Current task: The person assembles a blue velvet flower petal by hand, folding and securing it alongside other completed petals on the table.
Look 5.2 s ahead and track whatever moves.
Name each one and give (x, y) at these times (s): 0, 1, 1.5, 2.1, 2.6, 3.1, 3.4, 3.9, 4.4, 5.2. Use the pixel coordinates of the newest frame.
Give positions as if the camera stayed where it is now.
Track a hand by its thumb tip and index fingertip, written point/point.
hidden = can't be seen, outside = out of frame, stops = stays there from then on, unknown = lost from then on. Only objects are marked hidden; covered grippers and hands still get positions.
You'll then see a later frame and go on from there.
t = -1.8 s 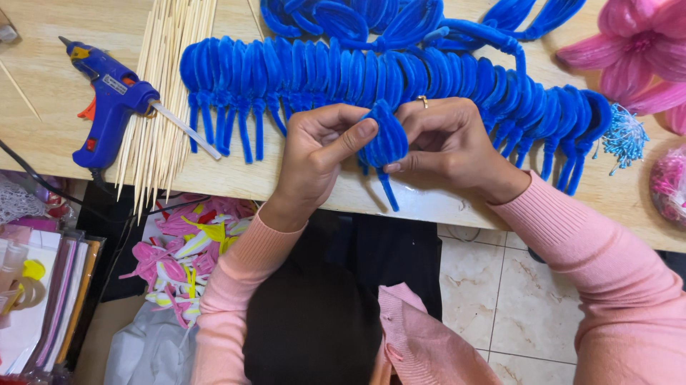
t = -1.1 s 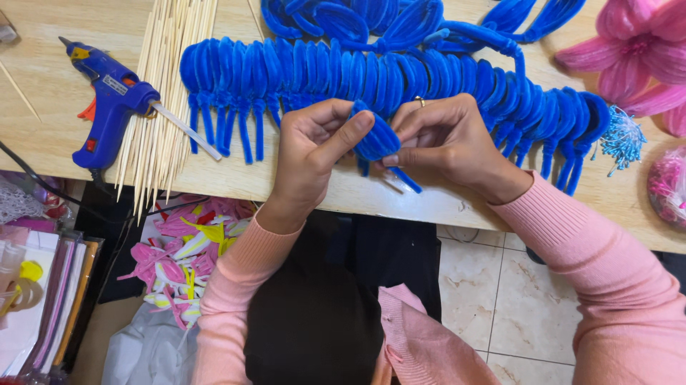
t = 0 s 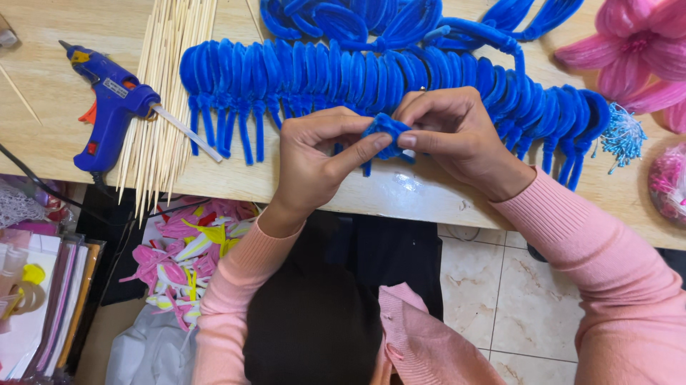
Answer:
blue velvet petal: (386, 136) (605, 121) (602, 116) (608, 115) stops
blue velvet petal: (477, 33) (477, 33) (477, 33) (477, 33) (494, 10) (449, 23) (428, 46) (434, 75) (426, 91) (414, 90)
left hand: (393, 139)/(386, 127) (358, 112)/(370, 110) (359, 116)/(371, 112) (368, 122)/(377, 119) (403, 119)/(415, 116) (441, 31)/(443, 30) (435, 28)/(432, 35) (441, 38)/(437, 63) (437, 53)/(432, 77) (418, 82)/(413, 85)
right hand: (395, 143)/(398, 133) (618, 126)/(625, 108) (593, 125)/(615, 102) (487, 63)/(505, 24) (495, 14)/(505, 4) (454, 62)/(463, 34) (442, 84)/(465, 34) (430, 118)/(439, 102) (417, 140)/(417, 119) (425, 124)/(423, 113)

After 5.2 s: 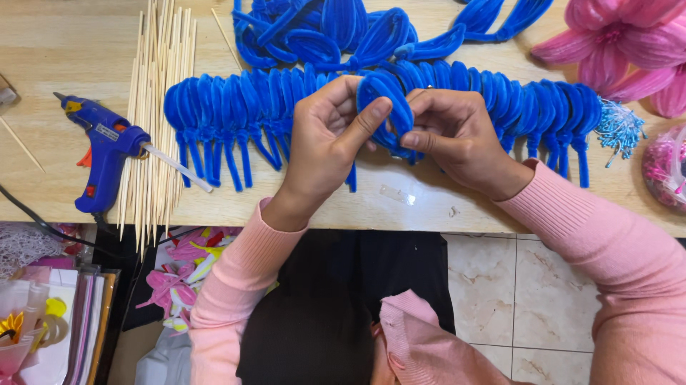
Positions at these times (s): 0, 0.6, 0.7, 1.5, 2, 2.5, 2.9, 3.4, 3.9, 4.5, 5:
blue velvet petal: (386, 109) (385, 126) (383, 121) (381, 116) (377, 116) (373, 122) (366, 128) (369, 124) (369, 122) (372, 125) (359, 118)
left hand: (387, 102)/(385, 104) (383, 98)/(388, 103) (379, 93)/(385, 96) (403, 135)/(395, 109) (386, 139)/(391, 98) (382, 139)/(386, 106) (367, 128)/(371, 121) (383, 140)/(373, 139) (381, 140)/(377, 124) (384, 139)/(382, 126) (361, 114)/(361, 119)
right hand: (402, 140)/(400, 129) (389, 161)/(402, 150) (390, 158)/(400, 144) (400, 148)/(401, 137) (395, 148)/(394, 139) (390, 168)/(389, 142) (383, 173)/(377, 148) (384, 162)/(382, 145) (383, 157)/(383, 144) (389, 154)/(391, 143) (375, 159)/(370, 151)

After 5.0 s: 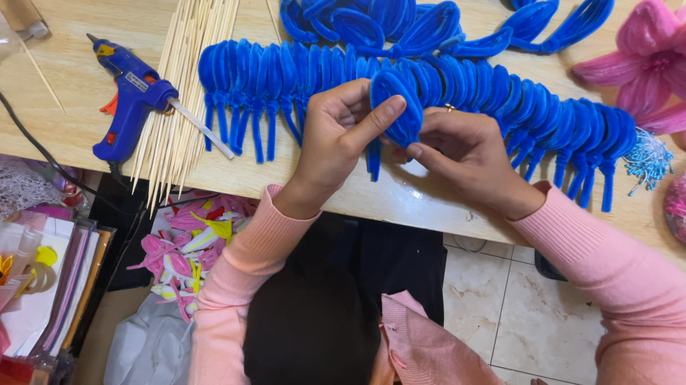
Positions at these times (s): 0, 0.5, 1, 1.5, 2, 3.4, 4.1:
blue velvet petal: (397, 106) (399, 101) (397, 110) (402, 123) (411, 134) (420, 131) (423, 139)
left hand: (403, 101)/(400, 106) (408, 100)/(406, 103) (391, 88)/(397, 105) (405, 94)/(406, 116) (414, 101)/(417, 114) (427, 147)/(425, 115) (432, 161)/(429, 146)
right hand: (405, 150)/(401, 142) (417, 129)/(409, 144) (402, 149)/(400, 139) (398, 158)/(406, 141) (406, 164)/(424, 158) (433, 135)/(431, 128) (439, 127)/(432, 128)

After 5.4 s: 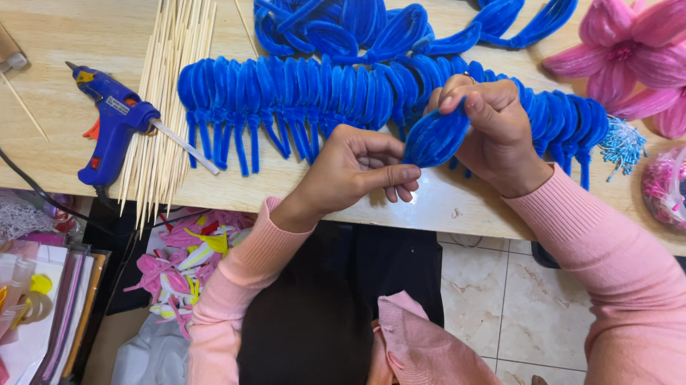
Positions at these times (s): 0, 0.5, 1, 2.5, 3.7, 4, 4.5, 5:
blue velvet petal: (436, 134) (431, 121) (436, 141) (431, 134) (433, 145) (436, 151) (429, 156) (393, 125)
left hand: (418, 173)/(417, 177) (413, 161)/(407, 169) (413, 174)/(412, 187) (419, 171)/(406, 179) (422, 187)/(411, 187) (420, 190)/(416, 184) (425, 193)/(420, 186) (408, 156)/(395, 149)
right hand: (468, 98)/(444, 111) (466, 88)/(435, 72) (475, 117)/(451, 122) (458, 102)/(438, 105) (468, 106)/(430, 110) (479, 119)/(438, 132) (451, 118)/(435, 139) (422, 153)/(433, 87)

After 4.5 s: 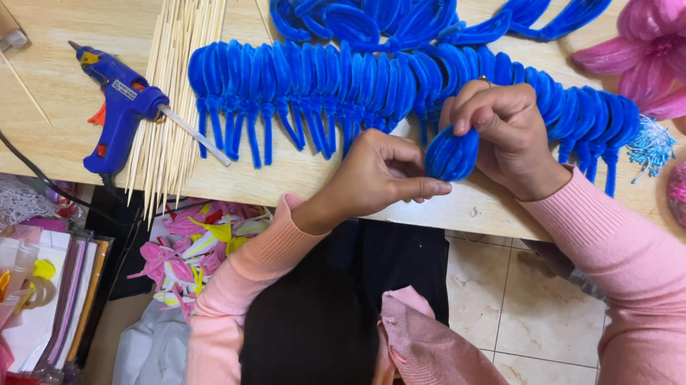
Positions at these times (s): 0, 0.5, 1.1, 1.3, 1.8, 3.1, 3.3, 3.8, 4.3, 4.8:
blue velvet petal: (451, 153) (417, 119) (374, 165) (367, 158) (356, 165) (341, 170) (342, 169) (339, 174) (340, 171) (337, 166)
left hand: (445, 191)/(439, 184) (431, 153)/(417, 144) (366, 172)/(367, 173) (358, 167)/(360, 164) (351, 165)/(356, 162) (323, 148)/(333, 158) (322, 146)/(332, 161) (321, 146)/(335, 160) (334, 161)/(339, 171) (330, 150)/(331, 164)
right hand: (479, 114)/(458, 135) (446, 150)/(462, 80) (375, 198)/(378, 175) (363, 202)/(367, 179) (362, 202)/(360, 185) (351, 192)/(351, 186) (353, 192)/(352, 188) (347, 200)/(347, 193) (350, 199)/(350, 191) (340, 205)/(342, 189)

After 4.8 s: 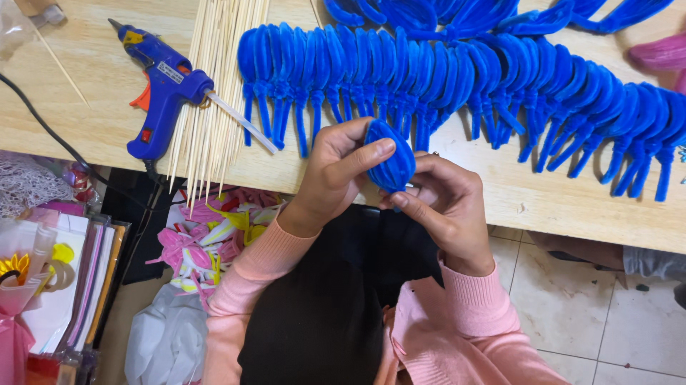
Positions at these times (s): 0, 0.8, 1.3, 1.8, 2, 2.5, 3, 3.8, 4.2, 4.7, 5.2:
blue velvet petal: (389, 156) (398, 151) (399, 154) (403, 165) (404, 166) (411, 162) (434, 166) (442, 173) (447, 179) (458, 192) (473, 195)
left hand: (382, 140)/(380, 154) (381, 127)/(385, 151) (384, 131)/(384, 154) (395, 141)/(398, 164) (397, 142)/(400, 166) (406, 147)/(406, 159) (424, 162)/(418, 178) (448, 154)/(443, 166) (460, 163)/(452, 180) (478, 210)/(476, 187) (492, 198)/(479, 182)
right hand: (393, 197)/(395, 180) (401, 193)/(404, 169) (403, 192)/(401, 171) (399, 201)/(407, 190) (398, 199)/(409, 193) (411, 201)/(403, 199) (435, 184)/(429, 191) (445, 208)/(454, 203) (445, 213)/(456, 206) (466, 214)/(466, 208) (466, 216)/(470, 210)

